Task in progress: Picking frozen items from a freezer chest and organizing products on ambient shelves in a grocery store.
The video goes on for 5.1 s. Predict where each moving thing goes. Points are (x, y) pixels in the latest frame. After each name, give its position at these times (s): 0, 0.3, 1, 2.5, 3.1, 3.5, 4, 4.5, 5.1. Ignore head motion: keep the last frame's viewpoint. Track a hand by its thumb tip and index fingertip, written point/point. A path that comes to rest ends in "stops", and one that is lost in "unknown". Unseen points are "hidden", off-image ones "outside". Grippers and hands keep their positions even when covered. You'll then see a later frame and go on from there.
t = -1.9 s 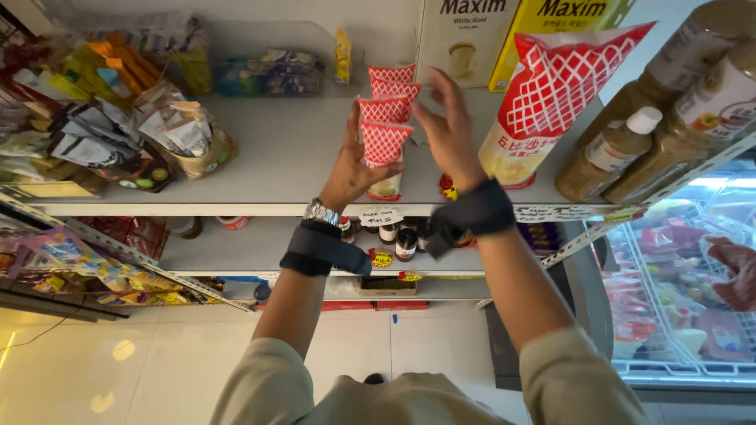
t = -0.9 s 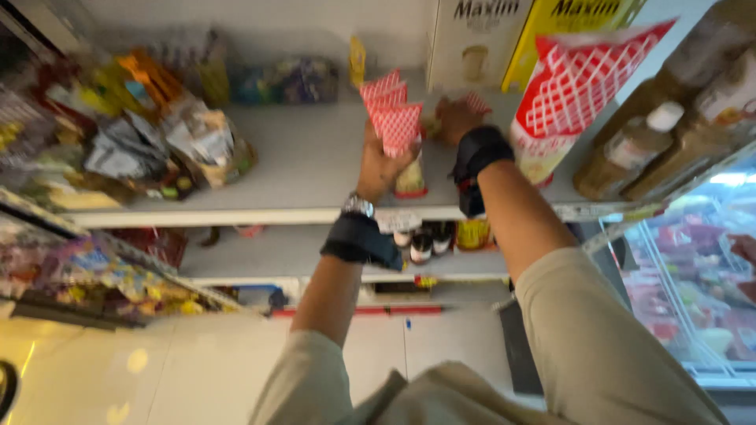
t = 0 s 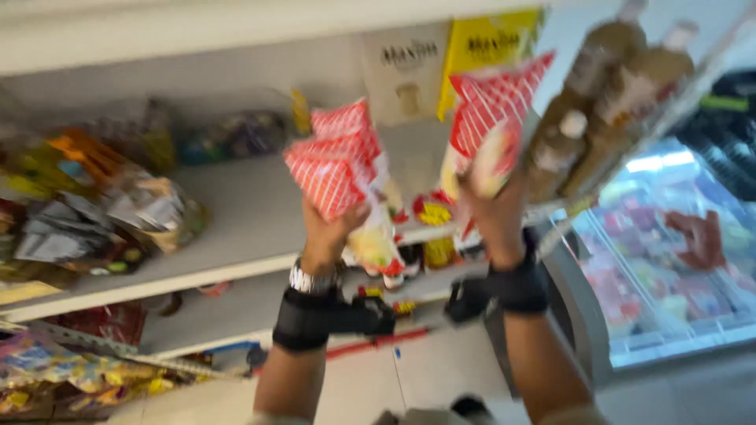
small red-and-cream mayonnaise pouch: (494, 159) (555, 124) (635, 170) outside outside outside outside outside outside
large red-and-cream mayonnaise pouch: (484, 116) (502, 125) (596, 138) outside outside outside outside outside outside
small red-and-cream mayonnaise pouch: (345, 201) (432, 158) (543, 213) outside outside outside outside outside outside
small red-and-cream mayonnaise pouch: (345, 144) (423, 104) (504, 142) outside outside outside hidden hidden hidden
small red-and-cream mayonnaise pouch: (345, 120) (426, 90) (500, 124) outside outside hidden hidden hidden hidden
left hand: (364, 204)/(349, 165) (434, 157)/(434, 149) (532, 213)/(517, 198) outside outside outside outside outside outside
right hand: (457, 175)/(482, 140) (520, 149)/(544, 118) (558, 197)/(583, 154) outside outside outside outside outside outside

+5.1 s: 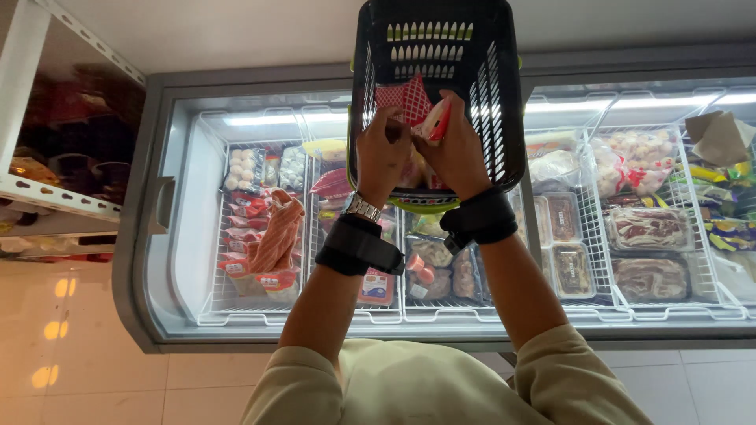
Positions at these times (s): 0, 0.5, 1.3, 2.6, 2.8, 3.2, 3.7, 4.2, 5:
small red-and-cream mayonnaise pouch: (435, 120) (443, 140) (360, 228) (388, 308) (373, 279) (350, 281) (353, 288) (359, 290) (359, 258)
small red-and-cream mayonnaise pouch: (395, 109) (391, 189) stops
pink cleaning cloth: (278, 233) (278, 233) (278, 233) (349, 293) (294, 264) (328, 301) (304, 279) (332, 263) (280, 230)
left hand: (408, 128)/(401, 111) (393, 152)/(377, 132) (340, 229)/(330, 202) (326, 263)/(323, 260) (252, 239)/(266, 252) (330, 281)/(311, 246) (314, 262)/(300, 235) (348, 274)/(331, 240) (298, 219)/(276, 198)
right hand: (411, 136)/(443, 93) (469, 129)/(490, 118) (347, 255)/(354, 231) (369, 317)/(358, 280) (377, 315)/(365, 293) (360, 289)/(349, 270) (354, 293)/(345, 267) (346, 310)/(340, 265) (355, 293)/(355, 242)

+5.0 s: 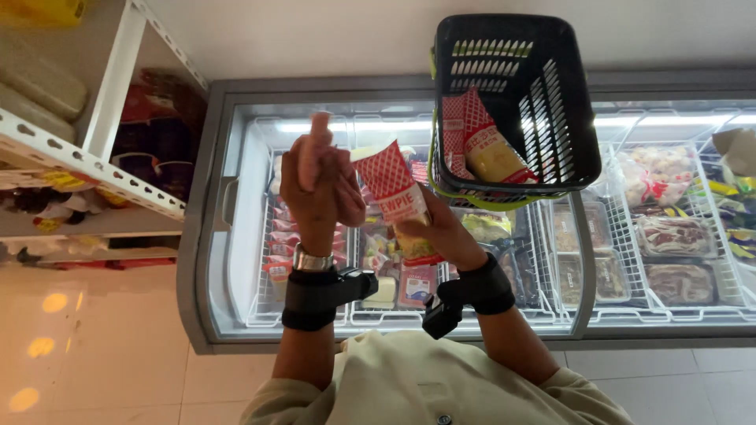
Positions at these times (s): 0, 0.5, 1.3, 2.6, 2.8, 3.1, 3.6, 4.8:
small red-and-cream mayonnaise pouch: (399, 201) (404, 199) (478, 147) (461, 145) (428, 159) (428, 135) (396, 172) (289, 164)
pink cleaning cloth: (328, 171) (358, 181) (384, 202) (428, 196) (403, 175) (418, 201) (368, 228) (297, 214)
left hand: (345, 161)/(323, 142) (370, 187)/(364, 173) (386, 203)/(380, 179) (420, 212)/(421, 178) (407, 179)/(398, 146) (413, 214)/(405, 163) (366, 219)/(369, 190) (298, 191)/(287, 178)
right hand: (398, 232)/(393, 187) (407, 212)/(398, 189) (490, 155)/(470, 137) (454, 175)/(436, 156) (438, 183)/(420, 166) (425, 169)/(406, 145) (417, 174)/(397, 160) (305, 181)/(307, 164)

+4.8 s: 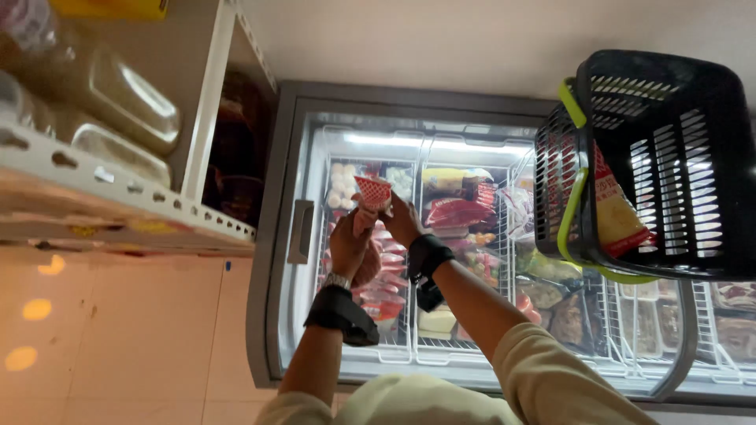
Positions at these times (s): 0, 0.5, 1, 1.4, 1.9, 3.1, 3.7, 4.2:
small red-and-cream mayonnaise pouch: (372, 198) (334, 185) stops
small red-and-cream mayonnaise pouch: outside outside outside (754, 294) (721, 259) outside hidden hidden
pink cleaning cloth: (365, 246) (344, 251) (359, 270) (568, 245) (567, 238) (423, 304) (392, 293) (400, 330)
left hand: (371, 223)/(360, 205) (348, 231)/(337, 218) (362, 252)/(350, 231) (566, 239)/(585, 188) (561, 236)/(574, 192) (426, 301)/(434, 291) (377, 269)/(394, 251) (403, 318)/(409, 278)
right hand: (376, 206)/(381, 185) (393, 249)/(410, 206) (447, 290)/(446, 267) (576, 219)/(572, 196) (570, 199)/(576, 184) (532, 325)/(526, 296) (488, 305)/(484, 275) (463, 306)/(457, 275)

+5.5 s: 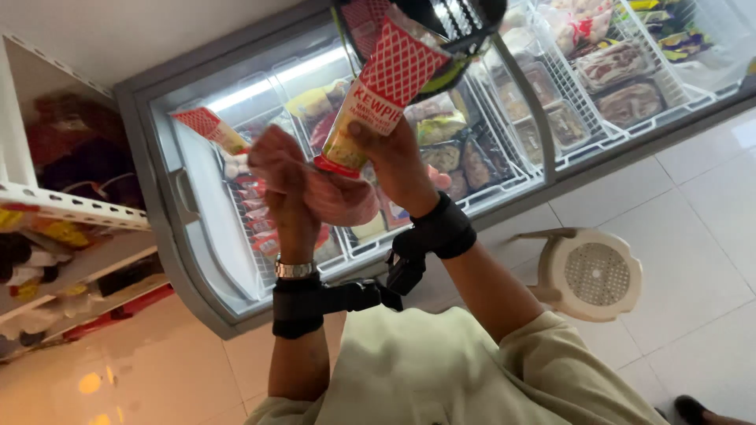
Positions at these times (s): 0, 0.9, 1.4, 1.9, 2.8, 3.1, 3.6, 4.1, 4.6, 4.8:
small red-and-cream mayonnaise pouch: (377, 102) (690, 166) (627, 249) (474, 220) (548, 56) (527, 15) (475, 34) (419, 91) (408, 84) (408, 84)
pink cleaning cloth: (314, 183) (457, 194) (454, 227) (430, 236) (401, 138) (429, 117) (364, 102) (403, 174) (412, 169) (416, 93)
left hand: (297, 173)/(295, 161) (456, 183)/(459, 169) (442, 196)/(428, 163) (414, 194)/(414, 183) (373, 102)/(363, 94) (407, 87)/(391, 69) (331, 73)/(315, 50) (401, 141)/(363, 128) (425, 149)/(407, 141) (433, 50)/(421, 31)
right hand: (357, 136)/(354, 114) (469, 144)/(447, 135) (464, 135)/(433, 161) (426, 151)/(398, 168) (443, 136)/(441, 99) (435, 95)/(426, 72) (394, 103)/(383, 75) (382, 127)/(381, 119) (416, 137)/(412, 86) (443, 91)/(441, 38)

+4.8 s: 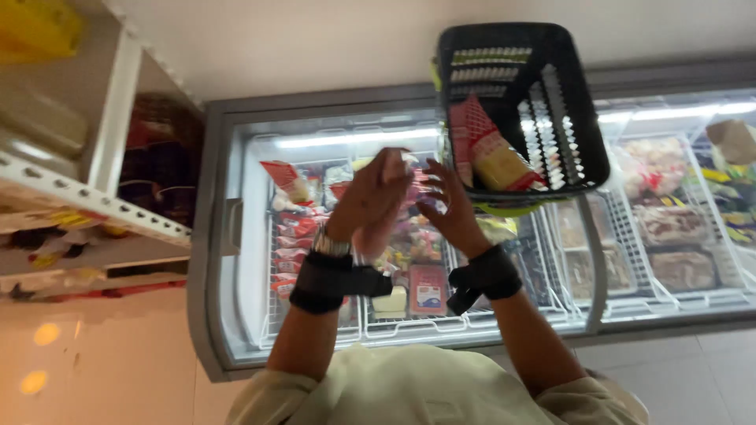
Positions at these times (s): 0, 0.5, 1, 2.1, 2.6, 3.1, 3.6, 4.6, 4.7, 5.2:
small red-and-cream mayonnaise pouch: hidden (439, 126) (439, 126) (445, 134) (410, 190) (408, 201) (432, 198) (476, 182) (467, 188) (448, 182)
pink cleaning cloth: (380, 203) (469, 53) (463, 90) (408, 157) (390, 219) (373, 251) (380, 229) (409, 217) (402, 220) (397, 229)
left hand: (407, 175)/(406, 156) (470, 68)/(471, 1) (448, 117)/(469, 80) (407, 170)/(397, 123) (386, 207)/(381, 185) (380, 247)/(372, 220) (380, 239)/(374, 221) (413, 217)/(408, 201) (402, 220)/(401, 206) (403, 221)/(390, 210)
right hand: (420, 206)/(433, 164) (466, 90)/(461, 80) (453, 129)/(448, 114) (455, 143)/(469, 137) (409, 192)/(404, 186) (437, 184)/(432, 176) (424, 202)/(413, 194) (443, 192)/(438, 184) (443, 195)/(436, 186) (427, 200)/(413, 194)

